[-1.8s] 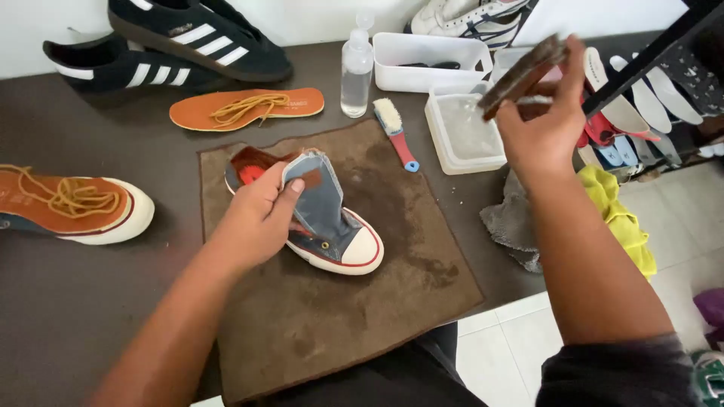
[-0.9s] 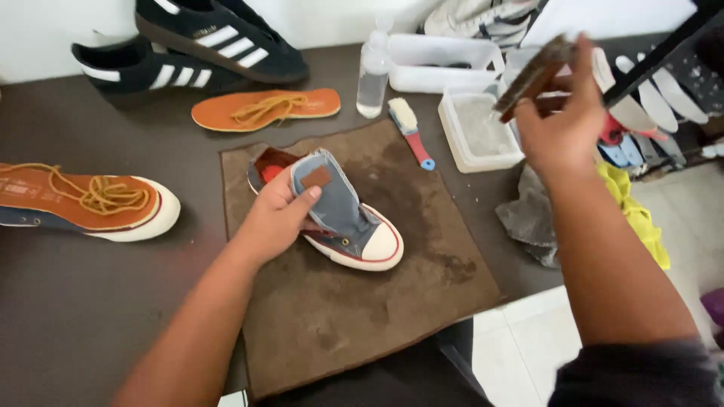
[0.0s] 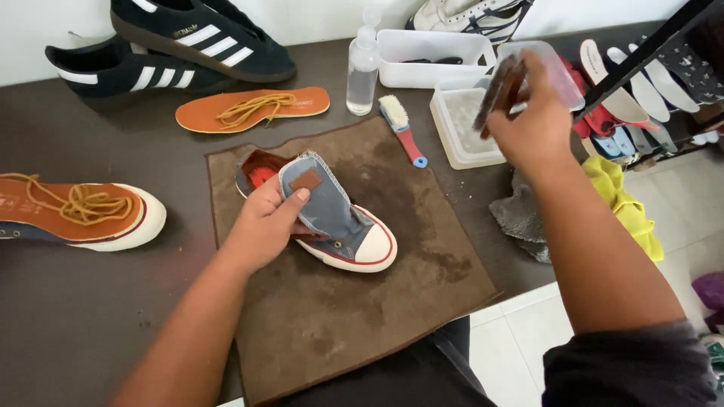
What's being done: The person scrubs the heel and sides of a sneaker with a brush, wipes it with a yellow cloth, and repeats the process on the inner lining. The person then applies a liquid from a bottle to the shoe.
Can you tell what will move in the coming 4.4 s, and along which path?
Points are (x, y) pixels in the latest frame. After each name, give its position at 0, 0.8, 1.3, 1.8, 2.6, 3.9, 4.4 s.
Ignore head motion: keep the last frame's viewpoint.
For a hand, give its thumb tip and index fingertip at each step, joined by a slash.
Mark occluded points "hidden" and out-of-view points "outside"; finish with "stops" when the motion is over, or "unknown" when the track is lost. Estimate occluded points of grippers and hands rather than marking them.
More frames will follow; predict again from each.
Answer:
blue canvas sneaker with white toe cap: (321, 216) (317, 214) (307, 214) (305, 214) (303, 214) (313, 214) (315, 210)
brown wooden shoe brush: (500, 96) (387, 169) (314, 222) (331, 218) (333, 229) (351, 182) (329, 223)
left hand: (303, 192)/(317, 180) (303, 179)/(320, 173) (296, 181)/(310, 188) (296, 182)/(310, 183) (304, 190)/(316, 187) (297, 191)/(340, 188) (274, 188)/(340, 183)
right hand: (495, 120)/(523, 50) (410, 176)/(396, 143) (307, 222)/(325, 231) (354, 223)/(321, 208) (328, 280)/(324, 202) (332, 214)/(352, 146) (322, 272)/(319, 191)

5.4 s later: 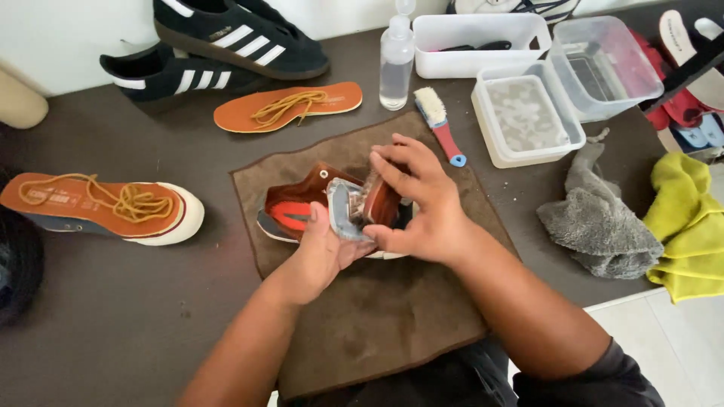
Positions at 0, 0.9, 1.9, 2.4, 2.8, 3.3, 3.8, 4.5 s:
brown wooden shoe brush: (381, 197) (372, 206) (372, 237) (364, 241) (373, 231) (359, 242) (395, 205) (409, 199)
left hand: (307, 190)/(386, 195) (323, 205)/(385, 203) (372, 253)/(381, 234) (369, 238)/(380, 239) (351, 231)/(371, 247) (333, 202)/(351, 180) (326, 202)/(340, 173) (375, 220)/(359, 205)
right hand: (363, 234)/(372, 161) (361, 238)/(368, 172) (360, 280)/(359, 211) (349, 291)/(344, 224) (357, 276)/(359, 220) (339, 283)/(339, 229) (378, 230)/(400, 195) (393, 230)/(415, 187)

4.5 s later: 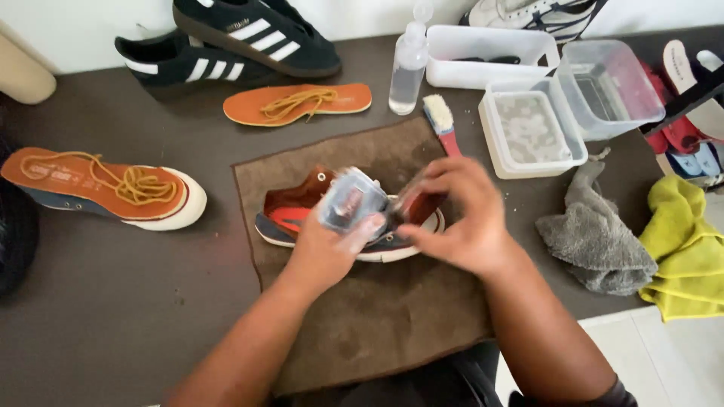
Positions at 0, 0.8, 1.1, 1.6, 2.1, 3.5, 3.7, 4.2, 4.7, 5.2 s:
brown wooden shoe brush: (416, 200) (412, 205) (411, 208) (394, 234) (388, 245) (378, 228) (395, 208) (372, 240) (393, 193) (365, 216)
left hand: (381, 219)/(365, 203) (356, 198)/(370, 192) (356, 197)/(368, 189) (354, 197)/(364, 189) (356, 197)/(362, 187) (344, 188)/(358, 203) (344, 194)/(377, 191) (337, 201)/(366, 168) (344, 208)/(381, 199) (319, 209)/(390, 197)
right hand: (398, 230)/(423, 190) (397, 226)/(415, 191) (392, 229)/(410, 194) (378, 259)/(396, 225) (365, 277)/(381, 243) (350, 259)/(371, 235) (372, 239)/(392, 200) (348, 309)/(357, 258) (362, 240)/(382, 197) (343, 269)/(354, 230)

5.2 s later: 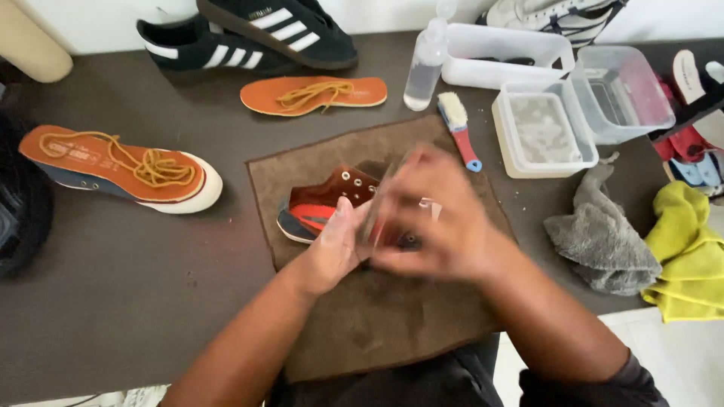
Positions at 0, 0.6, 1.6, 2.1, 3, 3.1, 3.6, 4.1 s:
blue canvas sneaker with white toe cap: (362, 213) (362, 212) (368, 215) (371, 213) (391, 216) (387, 212) (389, 211) (344, 214)
brown wooden shoe brush: (390, 206) (399, 198) (444, 174) (403, 152) (419, 148) stops
yellow cloth: (686, 256) (686, 256) (686, 256) (686, 256) (698, 260) (707, 264) outside (393, 197)
left hand: (345, 197)/(412, 189) (369, 200)/(391, 172) (340, 182)/(365, 154) (338, 181)/(364, 154) (339, 181)/(366, 169) (339, 178)/(365, 168) (346, 187)/(372, 165) (328, 182)/(357, 156)
right hand: (369, 255)/(381, 218) (376, 243)/(395, 203) (419, 203)/(453, 147) (388, 170)/(412, 144) (673, 223)/(718, 195) (659, 233)/(713, 199) outside (364, 253)/(367, 176)

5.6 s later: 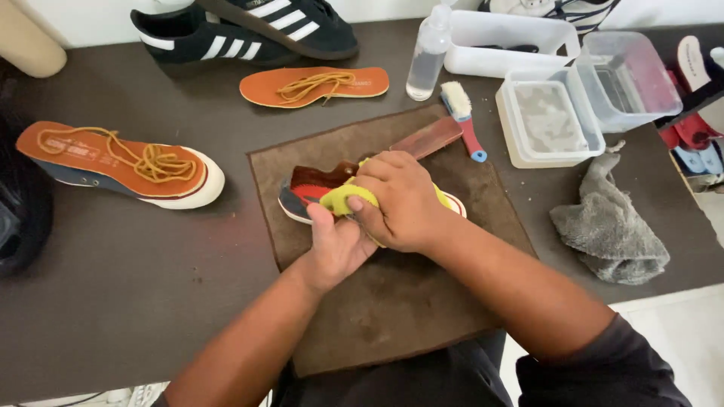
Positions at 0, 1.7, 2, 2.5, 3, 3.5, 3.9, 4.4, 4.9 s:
blue canvas sneaker with white toe cap: (345, 192) (346, 200) (373, 208) (357, 207) (370, 212) (374, 209) (380, 208) (370, 209) (353, 208)
brown wooden shoe brush: (427, 139) (427, 139) (427, 139) (427, 139) (427, 139) (427, 139) (427, 139) (414, 150) (374, 172)
yellow cloth: (373, 199) (385, 212) (503, 119) (445, 208) (517, 171) outside (683, 209) (690, 227) (690, 227)
left hand: (312, 194)/(383, 186) (389, 241)/(404, 228) (420, 237)/(391, 210) (374, 187)/(378, 168) (396, 200)/(381, 186) (397, 204)/(386, 197) (380, 187)/(376, 187) (351, 177)/(365, 181) (319, 168)/(358, 170)
right hand: (352, 204)/(355, 197) (380, 200)/(364, 198) (515, 134)/(529, 118) (400, 232)/(400, 198) (555, 162)/(537, 176) outside (699, 191)/(705, 174) (455, 163)/(431, 130) (374, 186)/(359, 147)

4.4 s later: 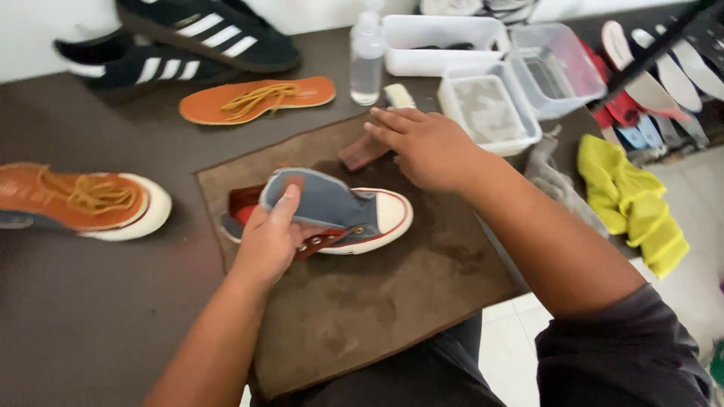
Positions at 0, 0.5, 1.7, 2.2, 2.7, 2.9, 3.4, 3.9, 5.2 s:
blue canvas sneaker with white toe cap: (319, 215) (303, 215) (288, 212) (304, 201) (294, 213) (307, 211) (312, 207) (303, 213) (318, 195)
brown wooden shoe brush: (364, 150) (321, 177) (304, 181) (295, 207) (299, 177) (325, 145) (332, 153) (330, 180) (314, 203)
left hand: (295, 185)/(311, 187) (264, 179)/(304, 176) (232, 220)/(305, 167) (247, 213)/(314, 171) (309, 246)/(326, 177) (338, 224)/(329, 189) (325, 218)/(342, 204) (314, 203)/(330, 199) (284, 187)/(314, 171)
right hand: (401, 160)/(374, 129) (319, 192)/(296, 154) (304, 208)/(291, 194) (300, 224)/(290, 205) (313, 198)/(295, 176) (322, 190)/(310, 165) (337, 185)/(320, 156) (335, 203)/(327, 176) (323, 218)/(313, 203)

